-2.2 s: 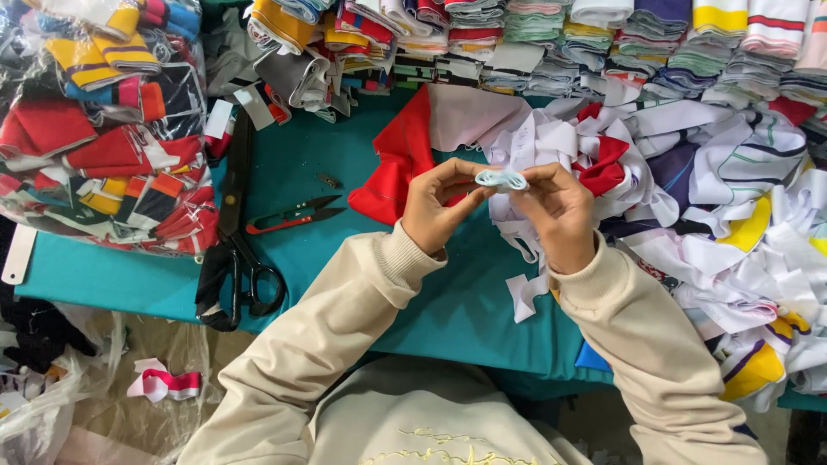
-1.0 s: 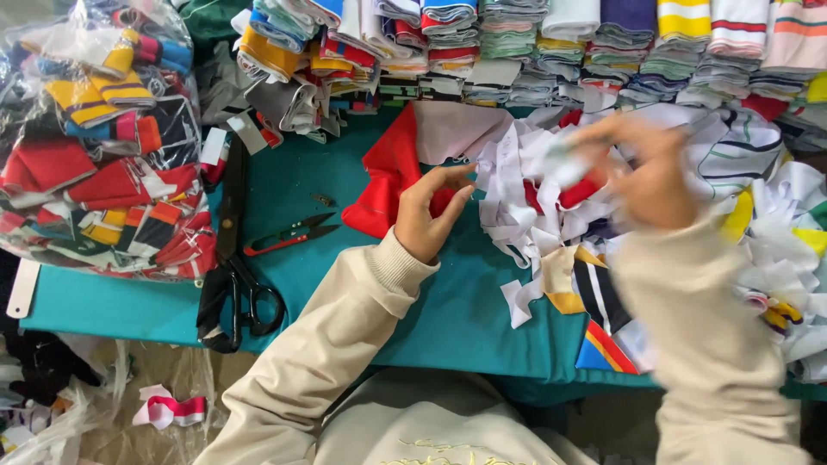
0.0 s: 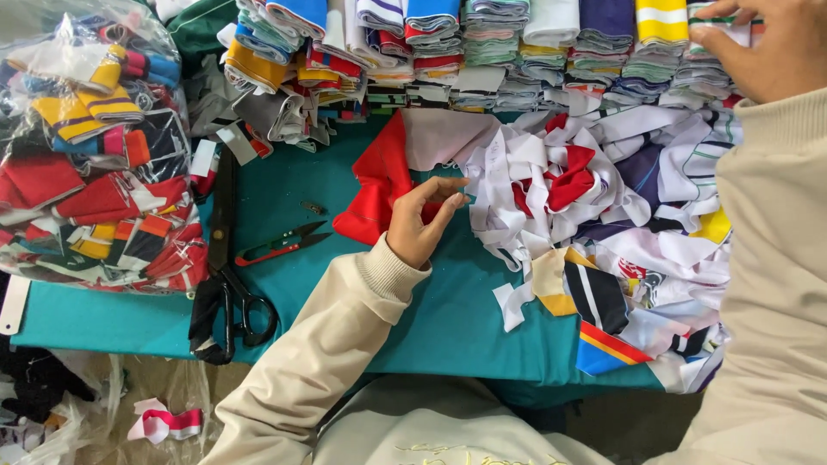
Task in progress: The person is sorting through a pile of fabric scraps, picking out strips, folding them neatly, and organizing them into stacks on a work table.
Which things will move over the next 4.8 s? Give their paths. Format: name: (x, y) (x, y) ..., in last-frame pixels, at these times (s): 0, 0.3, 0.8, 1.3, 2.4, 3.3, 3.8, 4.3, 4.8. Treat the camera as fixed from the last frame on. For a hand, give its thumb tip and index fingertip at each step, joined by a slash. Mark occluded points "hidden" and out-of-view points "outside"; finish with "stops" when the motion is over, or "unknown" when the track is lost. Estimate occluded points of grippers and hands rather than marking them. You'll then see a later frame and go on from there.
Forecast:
small red fabric scrap: (569, 178) (569, 178) (534, 178) (433, 177) (449, 173) stops
long white fabric strip: hidden hidden hidden (518, 169) (487, 216) (441, 196) (528, 130) (521, 132) (526, 166)
tangle of white fabric strips: (519, 191) (519, 191) (508, 193) (482, 219) (497, 220) (482, 218) stops
left hand: (462, 196)/(467, 184) (465, 197)/(472, 186) (495, 238)/(500, 187) (439, 188)/(434, 155) (452, 194)/(444, 193) (336, 167)/(379, 167) (363, 143)/(365, 138) (343, 156)/(324, 124) (411, 169)/(411, 146)
right hand: (694, 25)/(708, 15) (659, 76)/(656, 82) (547, 203)/(541, 175) (563, 169)/(569, 162) (545, 200)/(542, 175) (513, 224)/(513, 225) (698, 126)/(696, 125) (673, 134)/(701, 125) (652, 155)/(618, 149)

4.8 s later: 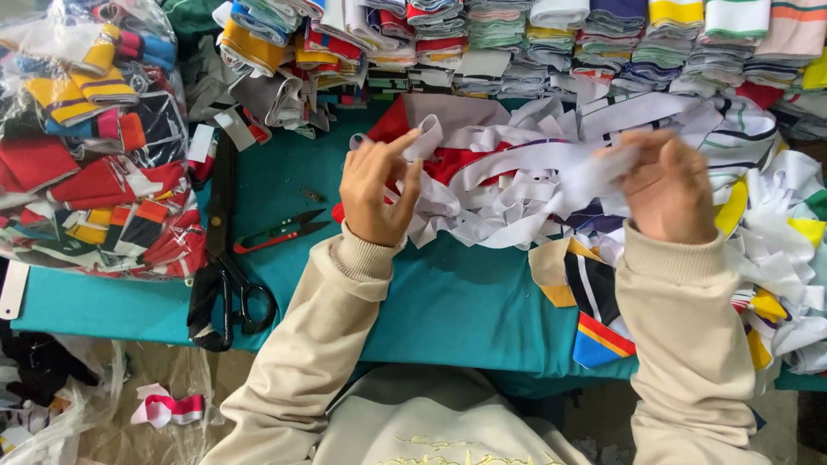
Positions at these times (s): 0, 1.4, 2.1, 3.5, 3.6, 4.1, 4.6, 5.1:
long white fabric strip: (536, 156) (435, 172) (418, 166) hidden hidden hidden hidden hidden
tangle of white fabric strips: (494, 209) (513, 207) (489, 205) (462, 205) (462, 205) (450, 196) (426, 173) (435, 233)
white fabric with black and green stripes: (724, 132) (724, 132) (724, 132) (663, 138) (625, 146) (569, 161) (527, 170) (414, 182)
left hand: (417, 158)/(417, 134) (459, 225)/(485, 203) (439, 165)/(421, 127) (431, 163)/(419, 123) (466, 188)/(458, 138) (462, 188)/(461, 188) (474, 251)/(513, 182) (392, 170)/(365, 173)
right hand: (668, 146)/(633, 140) (516, 204)/(524, 175) (515, 202)/(512, 198) (511, 199)/(513, 171) (494, 224)/(492, 200) (598, 176)/(656, 112) (484, 250)/(476, 247) (581, 235)/(613, 159)

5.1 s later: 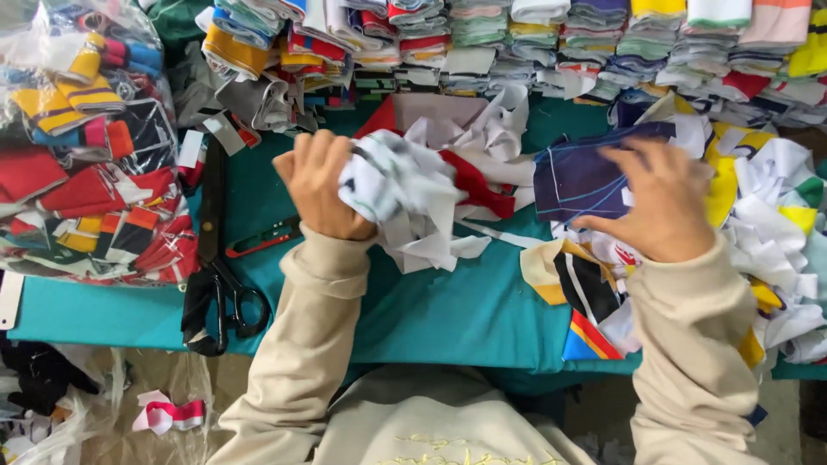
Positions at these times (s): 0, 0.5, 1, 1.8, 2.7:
tangle of white fabric strips: (424, 230) (416, 212) (406, 147) hidden hidden
white fabric with black and green stripes: (394, 178) (369, 144) (334, 127) stops
navy fabric with thin blue lines: (588, 177) (575, 178) (446, 213) (375, 166) (363, 174)
white, yellow and purple fabric piece: (721, 190) (713, 170) (547, 186) (519, 158) (537, 164)
bunch of mixed fabric scraps: (756, 245) (725, 229) (536, 215) (545, 257) (545, 257)
left hand: (378, 168)/(353, 173) (380, 164)/(364, 117) (457, 238)/(457, 164) (348, 160)/(368, 176) (490, 173)/(494, 172)
right hand: (573, 229)/(603, 151) (611, 207)/(613, 178) (462, 223)/(444, 191) (625, 162)/(633, 133) (642, 106)/(614, 98)

